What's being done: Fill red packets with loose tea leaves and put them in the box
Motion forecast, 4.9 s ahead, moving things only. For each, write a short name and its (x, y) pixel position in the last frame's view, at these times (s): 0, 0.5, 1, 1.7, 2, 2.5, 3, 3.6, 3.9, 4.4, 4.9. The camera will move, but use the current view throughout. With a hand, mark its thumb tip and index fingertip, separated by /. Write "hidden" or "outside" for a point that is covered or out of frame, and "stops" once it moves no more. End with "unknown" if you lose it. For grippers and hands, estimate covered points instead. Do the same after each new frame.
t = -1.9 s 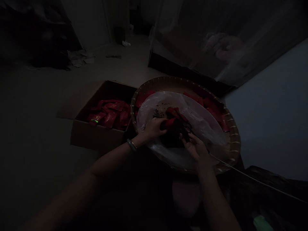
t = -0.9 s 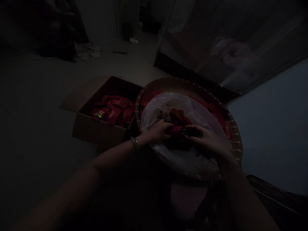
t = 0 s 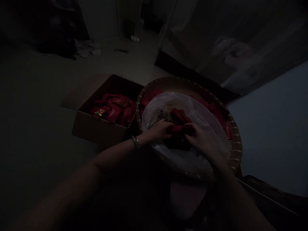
red foil packet: (177, 130) (176, 130) (177, 130) (180, 131) (182, 136) (182, 132) (178, 136) (176, 134) (176, 134) (178, 140) (184, 138)
black corded heat sealer: (197, 142) (197, 142) (197, 142) (197, 142) (197, 142) (197, 142) (197, 142) (196, 140) (200, 136) (194, 137) (201, 137)
left hand: (171, 135)/(174, 130) (172, 135)/(174, 127) (173, 136)/(176, 127) (174, 140)/(178, 126) (173, 141)/(175, 133) (175, 138)/(175, 131) (184, 131)/(181, 129) (181, 137)/(178, 135) (181, 136)/(178, 136) (187, 142)/(183, 143) (182, 148)/(178, 147)
right hand: (184, 135)/(183, 127) (184, 133)/(185, 124) (184, 132)/(183, 130) (186, 132)/(184, 132) (193, 134)/(190, 137) (189, 132)/(188, 131) (186, 131)/(184, 130) (190, 142)/(193, 132) (194, 138)/(194, 131) (190, 139)/(188, 133) (196, 138)/(194, 132)

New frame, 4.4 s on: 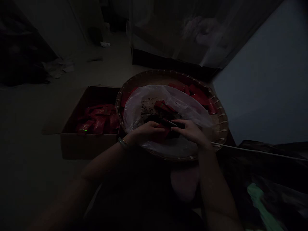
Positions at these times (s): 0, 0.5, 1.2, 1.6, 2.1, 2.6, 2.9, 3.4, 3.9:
red foil packet: (161, 132) (165, 128) (168, 128) (168, 129) (161, 118) (169, 128) (169, 128) hidden hidden
black corded heat sealer: (172, 124) (178, 122) (179, 121) (179, 121) (181, 125) (172, 132) stops
left hand: (167, 131)/(167, 134) (165, 138)/(163, 139) (165, 138)/(161, 141) (164, 139)/(160, 142) (162, 127)/(161, 131) (163, 139)/(160, 141) (164, 136)/(162, 138) (148, 109)/(151, 106) (149, 112)/(148, 109)
right hand: (172, 128)/(169, 122) (177, 124)/(176, 119) (178, 123)/(177, 118) (179, 123)/(178, 118) (178, 127)/(178, 121) (180, 117)/(175, 117) (180, 117)/(176, 120) (169, 114)/(168, 109) unknown

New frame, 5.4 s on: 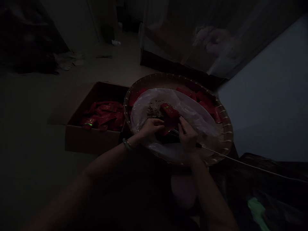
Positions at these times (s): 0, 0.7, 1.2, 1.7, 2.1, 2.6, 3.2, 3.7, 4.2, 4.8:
red foil packet: (170, 124) (170, 125) (169, 126) (170, 126) (171, 129) (172, 129) (171, 129) (163, 120) (163, 119) (162, 117)
left hand: (164, 127)/(166, 124) (164, 127)/(166, 124) (164, 124)/(165, 121) (166, 119)/(170, 120) (165, 122)/(170, 122) (168, 134)/(174, 122) (160, 132)/(167, 122) (160, 126)/(162, 116) stops
right hand: (179, 125)/(178, 118) (180, 124)/(179, 122) (177, 127)/(177, 131) (175, 127)/(175, 128) (171, 132)/(168, 128) (178, 125)/(167, 127) (187, 124)/(174, 128) (165, 144)/(160, 130) (165, 136)/(161, 134) (171, 144)/(171, 135)

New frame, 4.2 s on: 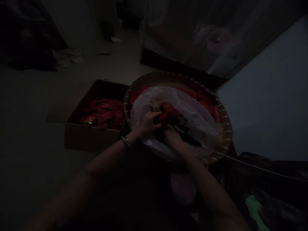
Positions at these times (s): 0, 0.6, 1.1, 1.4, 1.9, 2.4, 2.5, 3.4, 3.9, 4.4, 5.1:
red foil packet: (163, 117) (163, 116) (163, 116) (163, 115) (163, 116) (163, 117) (164, 119) (168, 125) hidden hidden (166, 126)
left hand: (160, 123)/(163, 114) (160, 123)/(162, 113) (160, 122)/(162, 112) (160, 122)/(161, 112) (160, 122)/(162, 112) (161, 124)/(163, 113) (161, 125)/(164, 115) (163, 131)/(167, 124) unknown
right hand: (165, 135)/(161, 133) (171, 142)/(171, 133) (165, 137)/(166, 127) (161, 141)/(160, 128) (163, 135)/(159, 129) (169, 134)/(167, 129) (173, 131)/(173, 127) (174, 128)/(172, 121) (173, 127)/(172, 120) (172, 127)/(171, 115) (172, 126)/(174, 117)

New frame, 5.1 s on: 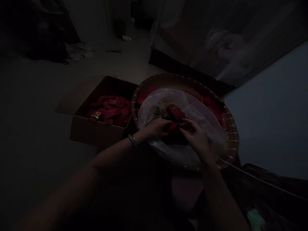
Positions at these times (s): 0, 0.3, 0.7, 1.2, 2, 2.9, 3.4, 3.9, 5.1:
left hand: (169, 133)/(173, 125) (169, 133)/(174, 125) (168, 133)/(173, 123) (168, 131)/(173, 120) (168, 131)/(173, 120) (168, 132)/(173, 122) (170, 132)/(173, 120) (169, 136)/(170, 131) (173, 135)/(172, 132)
right hand: (180, 128)/(182, 120) (178, 128)/(178, 125) (181, 127)/(180, 128) (170, 141)/(168, 136) (179, 133)/(176, 131) (178, 124)/(178, 122) (175, 126)/(177, 123) (183, 123)/(183, 124) (171, 130)/(174, 125)

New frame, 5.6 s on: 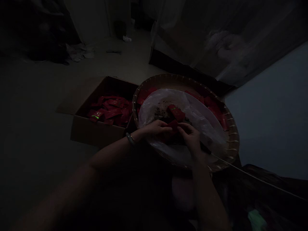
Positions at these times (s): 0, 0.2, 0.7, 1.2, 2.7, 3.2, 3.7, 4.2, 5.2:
red foil packet: (171, 129) (170, 131) (172, 130) (176, 137) (174, 131) (174, 133) (173, 132) (173, 125) (182, 136)
black corded heat sealer: (199, 144) (199, 144) (199, 144) (199, 144) (199, 144) (199, 144) (199, 144) (195, 138) (197, 133)
left hand: (173, 130)/(171, 133) (173, 126)/(168, 134) (172, 140)/(172, 136) (168, 144)/(175, 136) (169, 140)/(172, 132) (168, 143)/(173, 136) (174, 141)/(173, 138) (173, 135)/(172, 130) (183, 149)/(181, 142)
right hand: (179, 127)/(179, 124) (175, 129)/(178, 127) (178, 129)/(177, 130) (176, 141)/(171, 135) (183, 124)/(182, 125) (182, 123)/(183, 131) (176, 126)/(175, 129) (187, 139)/(188, 130) (193, 134)/(194, 128)

